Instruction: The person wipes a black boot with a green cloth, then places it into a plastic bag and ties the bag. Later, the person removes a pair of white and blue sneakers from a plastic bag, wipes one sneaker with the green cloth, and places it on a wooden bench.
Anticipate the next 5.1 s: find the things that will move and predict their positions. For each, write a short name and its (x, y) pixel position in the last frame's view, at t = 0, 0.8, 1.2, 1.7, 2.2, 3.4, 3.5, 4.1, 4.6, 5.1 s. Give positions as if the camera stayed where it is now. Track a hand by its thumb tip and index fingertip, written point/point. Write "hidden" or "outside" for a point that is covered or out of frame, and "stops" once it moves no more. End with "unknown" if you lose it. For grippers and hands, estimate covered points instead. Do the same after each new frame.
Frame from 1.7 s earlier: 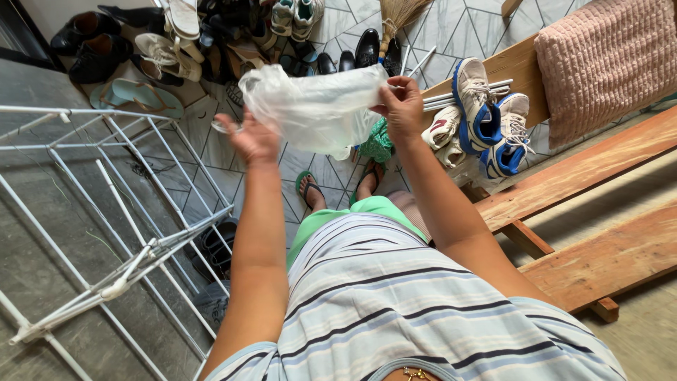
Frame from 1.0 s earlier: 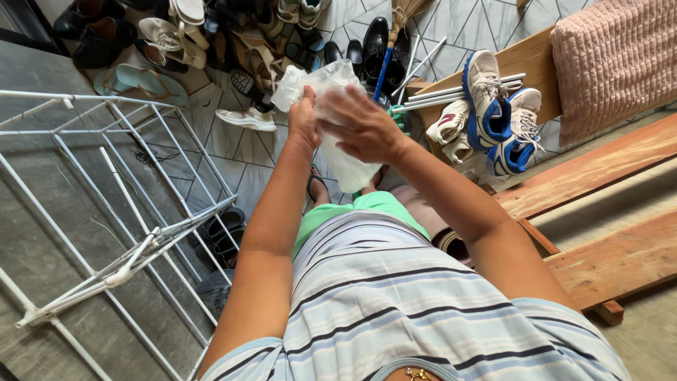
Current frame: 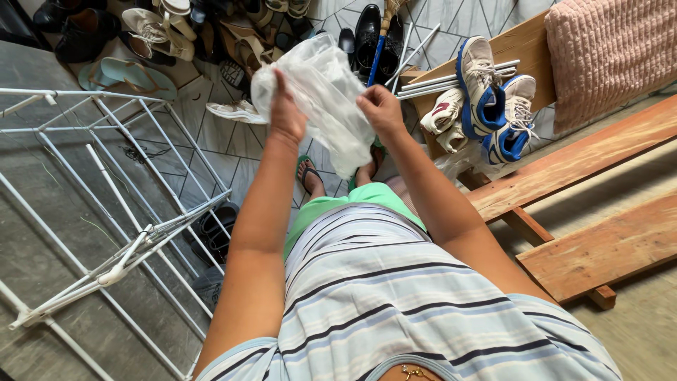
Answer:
translucent white plastic bag: (320, 101) (309, 76) (303, 80) (336, 85) (311, 105) (350, 114) (345, 116) (374, 139) (351, 99) (349, 114)
left hand: (280, 75)/(297, 71) (315, 100)/(312, 93) (311, 101)/(311, 87) (323, 121)/(321, 93) (307, 105)/(295, 75) (309, 111)/(323, 118) (296, 95)/(312, 96) (321, 168)/(323, 161) (299, 135)/(303, 122) (298, 134)/(298, 132)
right hand: (355, 101)/(359, 102) (348, 104)/(355, 69) (360, 103)/(372, 71) (341, 114)/(349, 91) (341, 125)/(369, 77) (388, 92)/(366, 93) (386, 101)/(363, 106) (412, 89)/(404, 80) (390, 122)/(392, 100) (397, 110)/(393, 105)

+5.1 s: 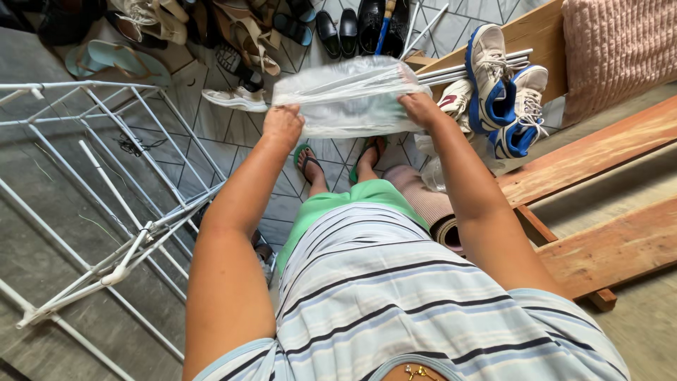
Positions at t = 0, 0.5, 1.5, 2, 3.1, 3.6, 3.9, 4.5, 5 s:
translucent white plastic bag: (349, 98) (355, 102) (303, 14) (314, 37) (377, 120) (379, 143) (350, 146) (279, 120) (256, 105)
green patterned cloth: (387, 108) (387, 108) (387, 108) (355, 105) (406, 160) (412, 134) (365, 68) (420, 54) (375, 40)
white and blue sneaker: (490, 77) (490, 77) (490, 77) (490, 77) (482, 39) (360, 63) (349, 56) (377, 63) (368, 70)
left hand: (296, 121)/(295, 118) (300, 126)/(303, 122) (306, 24)/(299, 27) (302, 39)/(302, 43) (386, 126)/(376, 124) (362, 94)/(347, 82) (363, 102)/(330, 83) (358, 128)/(326, 72) (358, 134)/(338, 77)
right hand: (400, 95)/(395, 88) (403, 88)/(404, 73) (380, 66)/(377, 58) (366, 84)/(377, 81) (462, 114)/(462, 119) (441, 104)/(443, 71) (384, 110)/(380, 68) (472, 27)/(454, 20) (396, 64)/(392, 38)

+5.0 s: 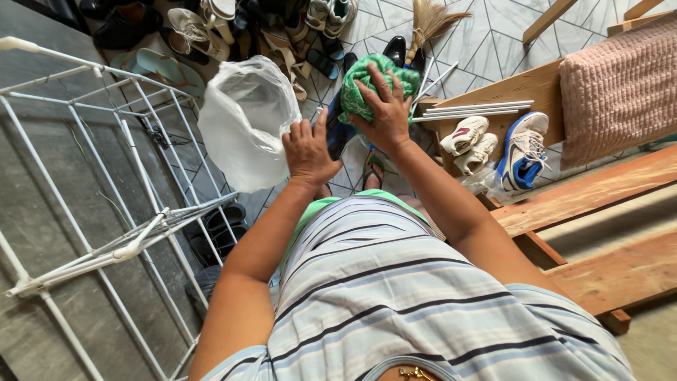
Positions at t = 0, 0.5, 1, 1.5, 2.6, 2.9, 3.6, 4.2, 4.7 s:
translucent white plastic bag: (249, 124) (283, 166) (316, 188) (316, 175) (336, 179) (341, 180) (324, 181) (319, 192) (358, 170)
green patterned cloth: (376, 87) (440, 58) (403, 101) (331, 109) (368, 116) (360, 114) (354, 81) (397, 12) (393, 105)
white and blue sneaker: (347, 106) (350, 121) (337, 105) (298, 83) (315, 84) (327, 93) (357, 99) (359, 115) (297, 84)
left hand: (339, 162)/(324, 110) (338, 152)/(317, 118) (324, 126)/(316, 109) (296, 101)/(293, 95) (316, 115)/(308, 97) (329, 118)/(331, 108) (352, 135)/(346, 105) (325, 137)/(349, 133) (270, 124)/(306, 108)
right hand: (377, 105)/(374, 83) (437, 61)/(443, 45) (415, 104)/(400, 77) (346, 159)/(320, 136) (378, 104)/(372, 86) (368, 113)/(381, 95) (350, 88)/(356, 61) (405, 39)/(408, 12) (399, 95)/(393, 78)

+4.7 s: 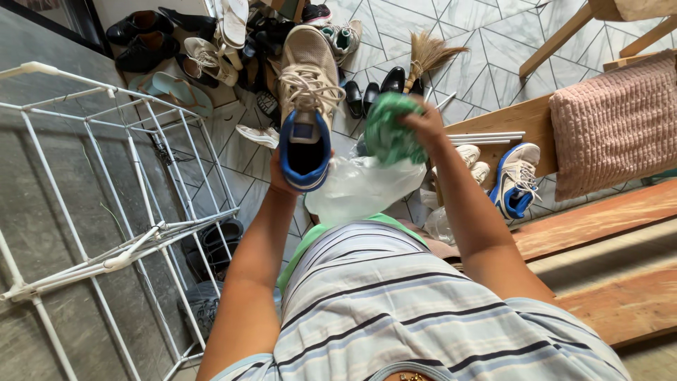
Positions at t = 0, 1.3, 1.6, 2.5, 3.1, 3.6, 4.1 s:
translucent white plastic bag: (362, 187) (368, 171) (357, 179) (361, 186) (337, 176) (318, 197) (328, 204)
green patterned cloth: (394, 129) (353, 68) (337, 133) (364, 90) (400, 120) (390, 100) (410, 107)
white and blue sneaker: (307, 108) (320, 117) (300, 120) (331, 118) (307, 99) (347, 119) (349, 121)
left hand: (280, 144)/(314, 130) (305, 136)/(325, 124) (288, 137)/(303, 124) (313, 131)/(333, 118) (295, 124)/(313, 113) (332, 142)/(349, 138) (342, 145)/(330, 119)
right hand: (400, 119)/(394, 105) (354, 96)/(356, 76) (350, 163)/(344, 140) (371, 103)/(371, 90) (414, 129)/(404, 113) (376, 115)/(378, 103) (392, 127)/(395, 107)

